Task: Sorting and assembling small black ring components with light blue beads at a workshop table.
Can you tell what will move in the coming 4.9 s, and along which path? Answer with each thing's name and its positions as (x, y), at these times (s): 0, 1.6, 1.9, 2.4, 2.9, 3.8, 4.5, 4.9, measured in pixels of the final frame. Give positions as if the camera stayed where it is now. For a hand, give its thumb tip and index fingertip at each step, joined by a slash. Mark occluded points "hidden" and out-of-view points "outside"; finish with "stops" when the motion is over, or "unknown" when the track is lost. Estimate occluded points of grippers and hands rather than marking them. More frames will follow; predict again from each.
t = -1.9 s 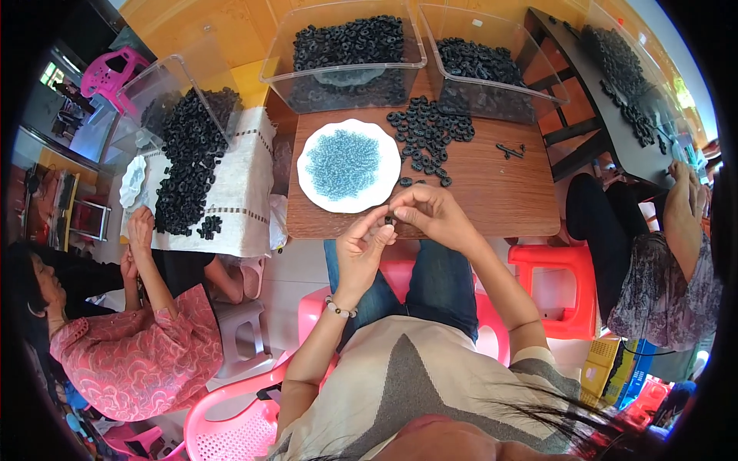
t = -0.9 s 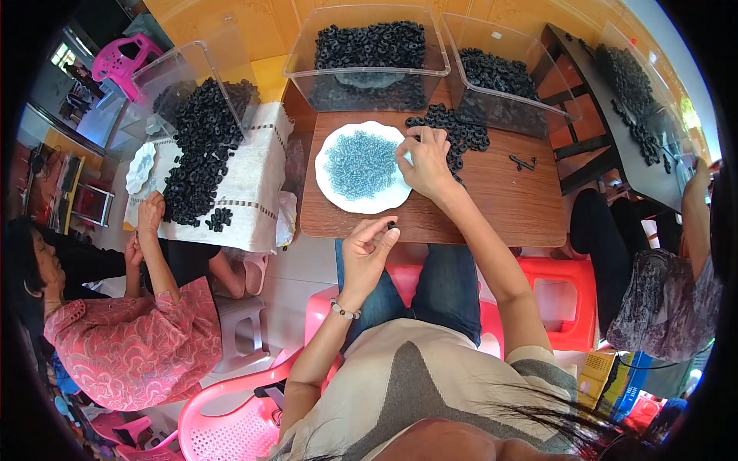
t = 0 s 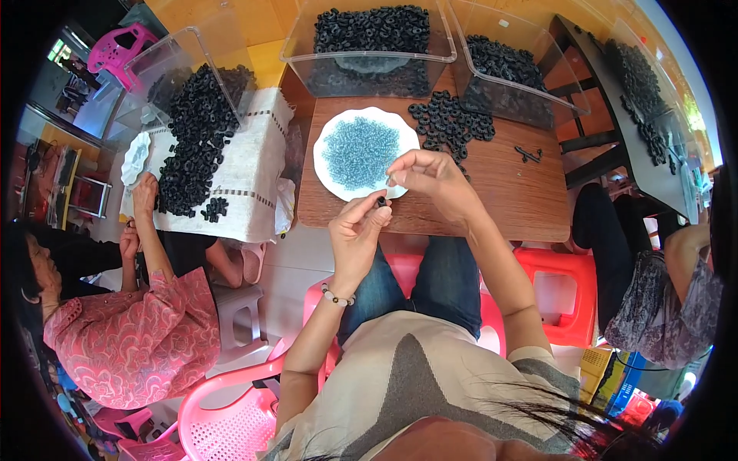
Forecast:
small black plastic plunger piece: (381, 202) (414, 229) (416, 230) (418, 225) (426, 233) (433, 240) (444, 254) (441, 243)
black oval ring piece: hidden hidden hidden (446, 204) (434, 234) (437, 240) (447, 254) (444, 241)
left hand: (388, 210)/(385, 191) (420, 236)/(418, 220) (422, 237)/(420, 220) (424, 234)/(422, 213) (428, 240)/(433, 218) (422, 247)/(435, 230) (435, 258)/(451, 242) (439, 252)/(444, 231)
right hand: (396, 177)/(388, 173) (458, 149)/(455, 147) (457, 150)/(453, 146) (452, 207)/(443, 198) (443, 234)/(437, 229) (442, 245)/(449, 243) (457, 253)/(423, 247) (455, 238)/(429, 233)

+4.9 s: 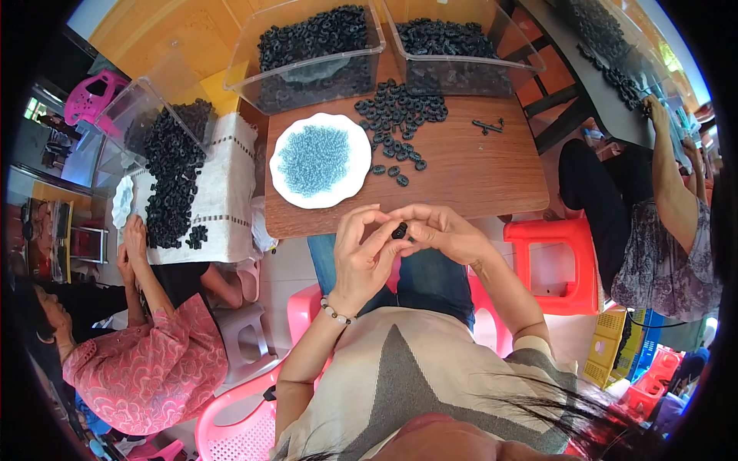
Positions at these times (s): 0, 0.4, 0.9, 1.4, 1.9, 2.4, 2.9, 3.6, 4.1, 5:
small black plastic plunger piece: (399, 232) (391, 211) hidden hidden hidden hidden hidden hidden hidden hidden
black oval ring piece: (401, 229) (394, 210) hidden hidden hidden hidden hidden hidden hidden hidden
small black plastic plunger piece: hidden hidden hidden hidden (370, 216) (345, 212) (339, 210) (346, 213) (355, 212) (377, 220)
tiny light blue spring: hidden hidden hidden hidden hidden hidden hidden (351, 210) (363, 216) (379, 220)
left hand: (401, 241)/(400, 220) (401, 220)/(394, 200) (387, 218)/(386, 207) (388, 222)/(389, 213) (377, 220)/(376, 200) (345, 213)/(350, 201) (340, 213)/(344, 201) (349, 218)/(345, 201) (347, 210)/(361, 201) (365, 213)/(379, 217)
right hand: (409, 225)/(387, 224) (400, 207)/(403, 205) (445, 69)/(445, 65) (415, 140)/(413, 132) (383, 218)/(372, 209) (357, 167)/(355, 164) (353, 170)/(355, 166) (359, 210)/(364, 214) (376, 218)/(376, 219) (387, 227)/(382, 211)

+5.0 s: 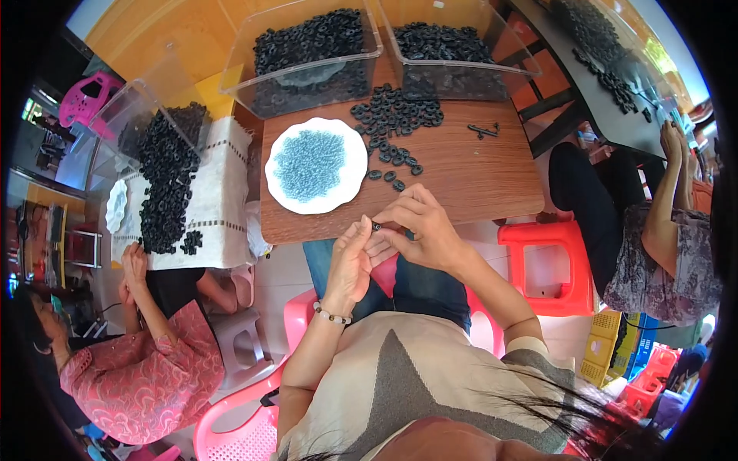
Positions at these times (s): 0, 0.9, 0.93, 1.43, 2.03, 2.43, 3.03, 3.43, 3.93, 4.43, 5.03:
small black plastic plunger piece: (375, 226) (379, 231) (379, 230) (378, 227) (381, 228) (383, 234) (388, 237) (397, 242) (406, 250) (401, 242) hidden
black oval ring piece: hidden hidden hidden (395, 147) (391, 229) (392, 233) (393, 236) (401, 242) (410, 250) (405, 239) hidden
left hand: (363, 219)/(377, 222) (377, 235)/(383, 223) (377, 235)/(383, 223) (379, 233)/(384, 221) (388, 237)/(384, 216) (391, 243)/(386, 223) (386, 244)/(388, 226) (390, 248)/(397, 231) (397, 256)/(406, 236) (404, 252)/(400, 232) (399, 234)/(389, 214)
right hand: (385, 233)/(380, 217) (402, 136)/(409, 133) (401, 135)/(407, 131) (402, 146)/(405, 142) (399, 229)/(394, 219) (402, 232)/(399, 223) (402, 239)/(405, 235) (409, 242)/(410, 237) (418, 244)/(387, 242) (417, 234)/(386, 233) (424, 130)/(429, 127)

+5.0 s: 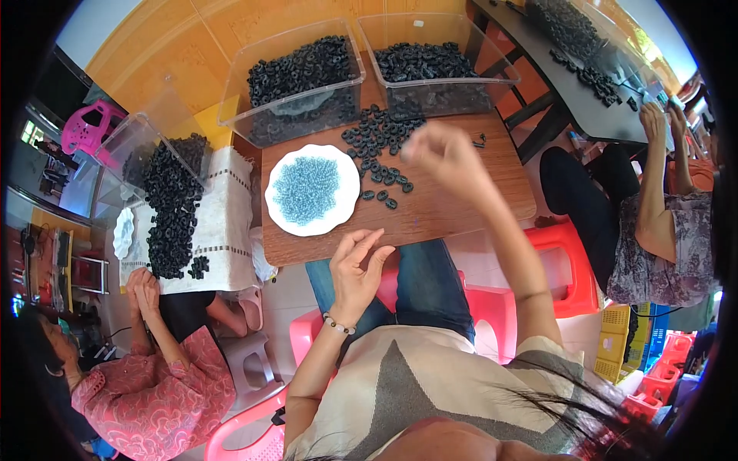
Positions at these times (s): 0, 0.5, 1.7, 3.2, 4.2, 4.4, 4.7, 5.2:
small black plastic plunger piece: hidden hidden hidden (315, 231) (331, 239) (332, 240) (351, 237) (363, 239)
left hand: (393, 249)/(383, 231) (383, 247)/(383, 240) (361, 245)/(364, 231) (304, 230)/(321, 222) (339, 244)/(329, 227) (341, 244)/(335, 226) (353, 242)/(352, 227) (365, 244)/(365, 230)
right hand: (408, 149)/(413, 146) (431, 124)/(429, 122) (368, 251)/(360, 234) (332, 197)/(332, 190) (348, 246)/(335, 235) (356, 247)/(337, 233) (412, 178)/(410, 172) (419, 145)/(419, 140)

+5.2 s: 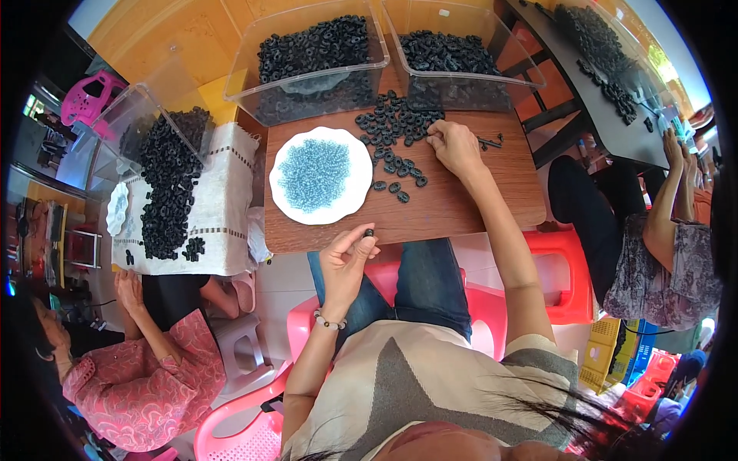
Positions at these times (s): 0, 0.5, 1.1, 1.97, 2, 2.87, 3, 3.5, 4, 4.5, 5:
small black plastic plunger piece: (369, 233) (374, 235) (380, 246) (391, 251) (392, 252) (394, 249) (396, 245) hidden hidden hidden hidden
black oval ring piece: hidden (410, 199) (389, 245) (397, 251) (398, 252) (396, 245) (398, 242) hidden hidden hidden hidden
left hand: (371, 239)/(371, 224) (379, 242)/(378, 224) (386, 250)/(383, 232) (392, 258)/(392, 241) (392, 259)/(393, 242) (398, 259)/(391, 238) (402, 258)/(391, 234) (394, 244)/(388, 232) (388, 243)/(387, 237) stops
right hand: (431, 138)/(432, 134) (416, 200)/(414, 195) (395, 242)/(397, 242) (403, 249)/(399, 241) (403, 249)/(397, 240) (415, 239)/(387, 236) (413, 236)/(397, 231) (462, 73)/(465, 65) (449, 135)/(441, 112) (439, 151)/(431, 135) (435, 159)/(436, 148)

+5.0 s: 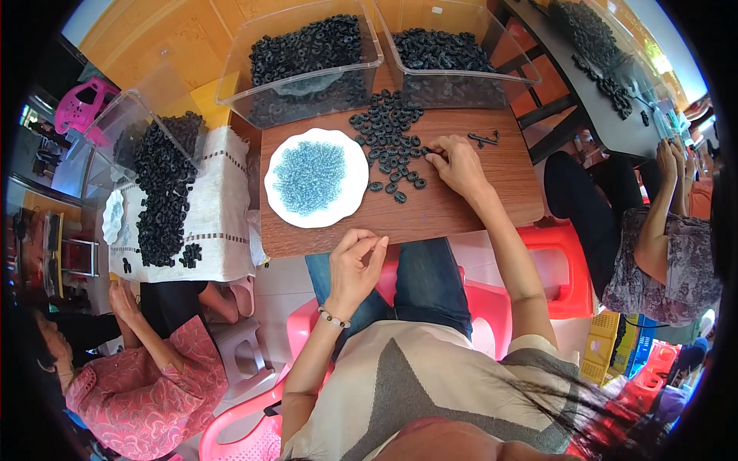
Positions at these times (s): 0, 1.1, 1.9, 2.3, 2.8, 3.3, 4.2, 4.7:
small black plastic plunger piece: (426, 151) (357, 230) (340, 227) (333, 221) (322, 193) hidden hidden (317, 186)
small tangle of light blue springs: hidden hidden hidden (341, 177) (329, 184) (327, 179) stops
left hand: (384, 241)/(381, 239) (361, 238)/(354, 220) (345, 233)/(338, 217) (339, 226)/(332, 210) (322, 198)/(320, 185) (325, 187)/(326, 184) (321, 188)/(316, 177) (321, 190)/(314, 174)
right hand: (433, 157)/(433, 146) (364, 213)/(367, 211) (349, 179)/(351, 173) (345, 170)/(349, 167) (333, 176)/(342, 177) (329, 168)/(335, 169) (319, 166)/(323, 168) (322, 158)/(322, 161)

